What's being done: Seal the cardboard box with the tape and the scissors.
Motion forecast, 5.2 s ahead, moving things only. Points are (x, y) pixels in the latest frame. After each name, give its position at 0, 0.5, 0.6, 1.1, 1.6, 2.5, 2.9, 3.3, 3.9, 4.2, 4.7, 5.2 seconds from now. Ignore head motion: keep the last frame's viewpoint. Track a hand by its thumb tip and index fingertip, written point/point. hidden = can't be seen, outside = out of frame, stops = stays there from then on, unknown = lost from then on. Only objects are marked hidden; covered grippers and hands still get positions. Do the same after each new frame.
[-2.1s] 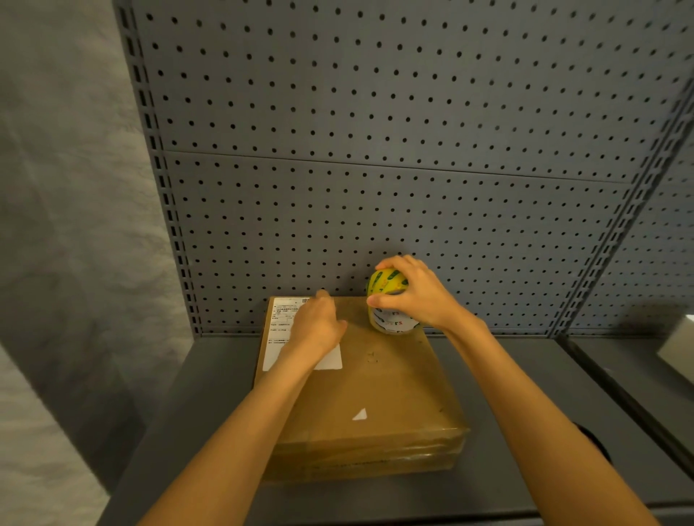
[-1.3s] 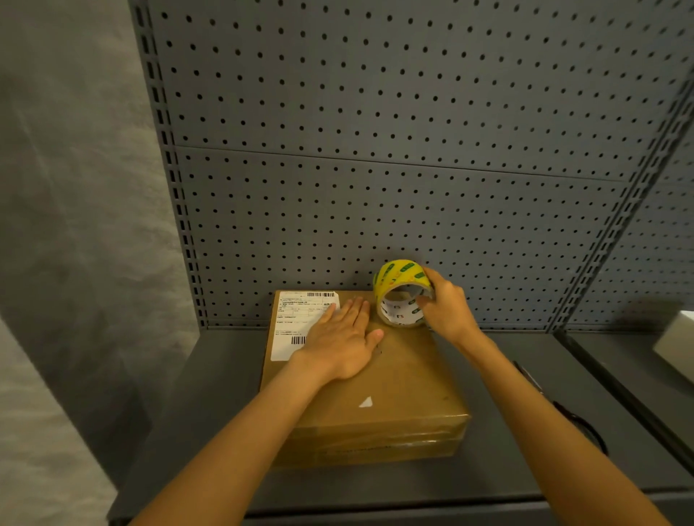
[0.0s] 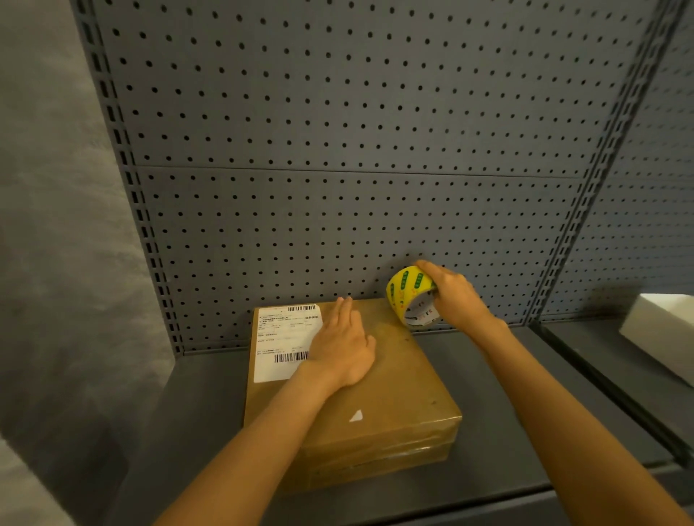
yellow and green tape roll: (413, 296) (411, 296) (408, 296) (411, 297) (408, 297) (411, 297) (428, 299) (440, 302) stops
black-handled scissors: (549, 402) (549, 402) (549, 402) (549, 402) (549, 402) (549, 402) (549, 402) (533, 397) (528, 393) (522, 373) (483, 380) (469, 362)
left hand: (368, 328)/(356, 308) (387, 332)/(367, 303) (386, 333)/(367, 305) (393, 332)/(366, 301) (399, 329)/(370, 302) (398, 270)/(389, 299) (411, 273)/(413, 296) (421, 276)/(430, 291) (435, 270)/(430, 297) stops
right hand: (437, 289)/(418, 262) (436, 289)/(416, 260) (434, 290)/(413, 260) (436, 290)/(417, 262) (433, 290)/(415, 259) (427, 292)/(418, 255) (447, 316)/(455, 286) (536, 402)/(554, 412) (529, 411)/(548, 420) (501, 377)/(523, 393) (461, 393)/(498, 410) (446, 370)/(492, 401)

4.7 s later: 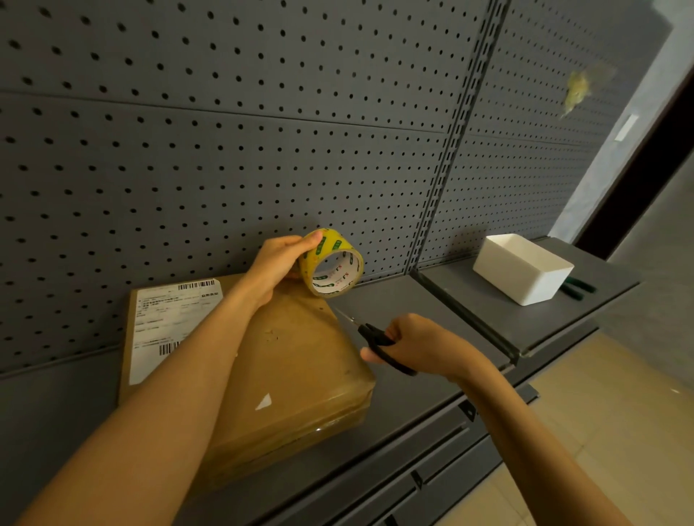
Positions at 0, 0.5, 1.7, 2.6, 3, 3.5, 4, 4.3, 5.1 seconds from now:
yellow and green tape roll: (331, 264) (330, 262) (327, 260) (331, 245) (341, 261) (350, 271) (364, 262) (376, 286) (373, 298)
black-handled scissors: (375, 341) (362, 327) (332, 318) (366, 328) (361, 339) (375, 349) stops
left hand: (322, 231)/(321, 255) (322, 232)/(322, 255) (323, 233)/(319, 253) (328, 238)/(330, 245) (334, 249)/(339, 248) (346, 258)/(349, 256) (367, 279)/(366, 253) (333, 263)/(331, 248) (238, 295)/(238, 270)
right hand: (357, 351)/(389, 359) (340, 334)/(384, 352) (316, 319)/(352, 336) (350, 336)/(385, 344) (359, 345)/(370, 340) (365, 271)/(382, 239) (373, 273)/(376, 256) (385, 297)/(389, 282) (246, 313)/(240, 285)

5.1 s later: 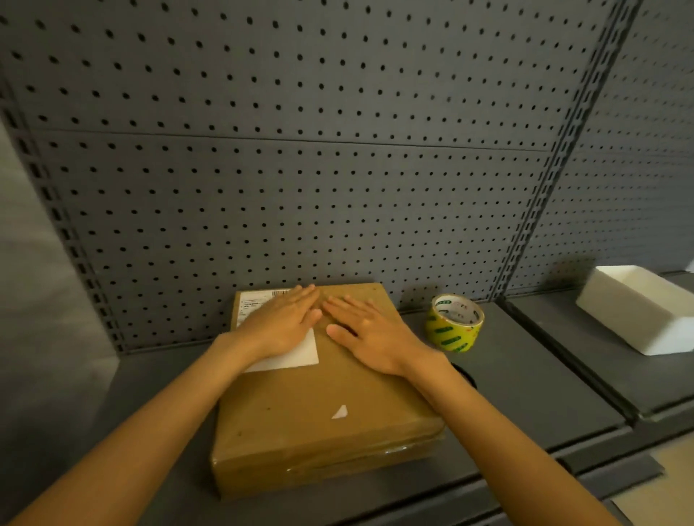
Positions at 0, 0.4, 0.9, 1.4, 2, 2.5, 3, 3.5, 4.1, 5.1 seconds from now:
yellow and green tape roll: (454, 323) (454, 323) (454, 323) (454, 323) (454, 323) (454, 323) (454, 323) (454, 323) (454, 323) (426, 288)
left hand: (321, 307)/(322, 283) (316, 310)/(317, 284) (315, 309)/(316, 284) (313, 308)/(316, 283) (314, 308)/(316, 283) (315, 309)/(315, 283) (337, 317)/(345, 285) (326, 312)/(325, 282) (334, 318)/(341, 293) (415, 298)/(394, 258)
right hand: (327, 325)/(323, 297) (335, 315)/(338, 293) (339, 318)/(352, 280) (338, 325)/(340, 328) (339, 332)/(336, 324) (341, 323)/(354, 295) (357, 319)/(372, 292) (356, 320)/(367, 291) (358, 331)/(348, 311) (440, 299)/(436, 293)

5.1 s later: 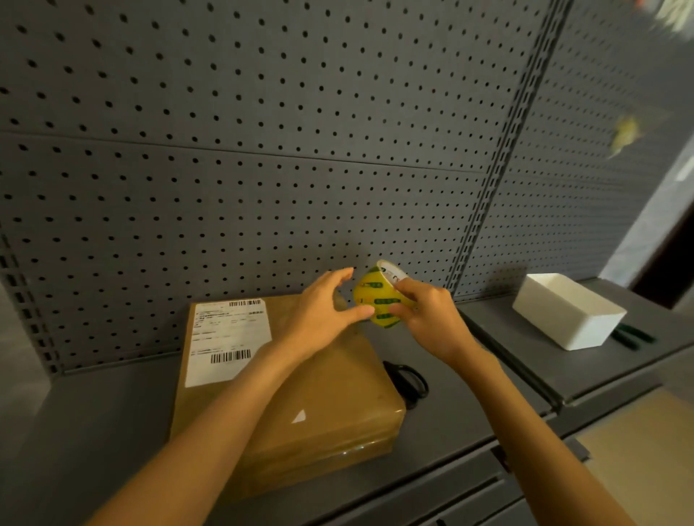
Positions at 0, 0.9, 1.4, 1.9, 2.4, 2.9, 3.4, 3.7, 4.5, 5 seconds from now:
yellow and green tape roll: (382, 294) (361, 301) (371, 291) (384, 310) (369, 298) (354, 299) (359, 324) (360, 327) (336, 326) (341, 326)
left hand: (371, 304)/(352, 267) (330, 275)/(333, 282) (334, 272)/(339, 282) (343, 277)/(340, 280) (313, 278)/(314, 280) (296, 289)/(295, 293) (294, 338)/(290, 341) (296, 344)/(292, 349) (290, 352)/(264, 350) (283, 343)/(267, 333)
right hand: (394, 304)/(391, 299) (367, 310)/(362, 300) (375, 281)/(375, 273) (385, 288)/(380, 280) (360, 263)/(360, 266) (345, 286)/(353, 262) (331, 317)/(335, 281) (331, 325)/(330, 286) (317, 332)/(301, 292) (319, 338)/(301, 285)

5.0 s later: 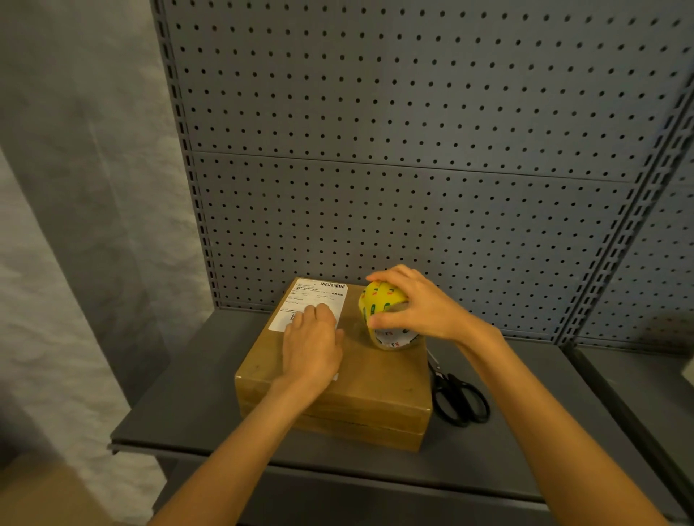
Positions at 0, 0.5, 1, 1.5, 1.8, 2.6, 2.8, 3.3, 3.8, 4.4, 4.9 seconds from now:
yellow and green tape roll: (388, 316) (392, 312) (415, 307) stops
left hand: (341, 319)/(332, 308) (377, 350)/(364, 311) (375, 353)/(364, 315) (374, 354)/(368, 318) (373, 352)/(369, 318) (399, 353)/(381, 316) (398, 353)/(382, 318) (399, 354)/(380, 318) (396, 357)/(384, 322) (383, 307)/(383, 309) (399, 297)/(398, 304)
right hand: (364, 320)/(364, 274) (401, 313)/(407, 270) (449, 301)/(427, 269) (445, 300)/(422, 266) (443, 300)/(420, 267) (439, 299)/(418, 265) (434, 299)/(415, 265) (441, 299)/(420, 268) stops

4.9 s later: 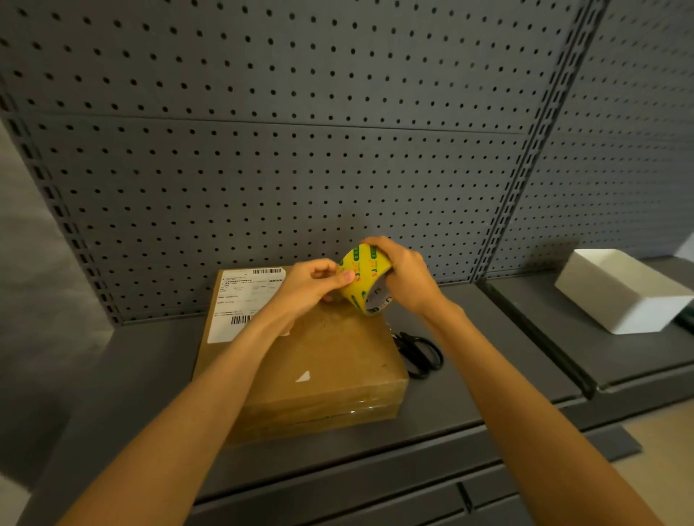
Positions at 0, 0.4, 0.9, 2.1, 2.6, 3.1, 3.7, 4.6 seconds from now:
black-handled scissors: (413, 349) (413, 349) (407, 346) (425, 374) (401, 348) (400, 346) (401, 347) (392, 333)
right hand: (390, 270)/(364, 240) (409, 315)/(410, 312) (407, 352)/(426, 345) (395, 379)/(451, 391) (368, 350)/(410, 367) (374, 351)/(413, 367) (375, 352)/(420, 368) (365, 335)/(407, 350)

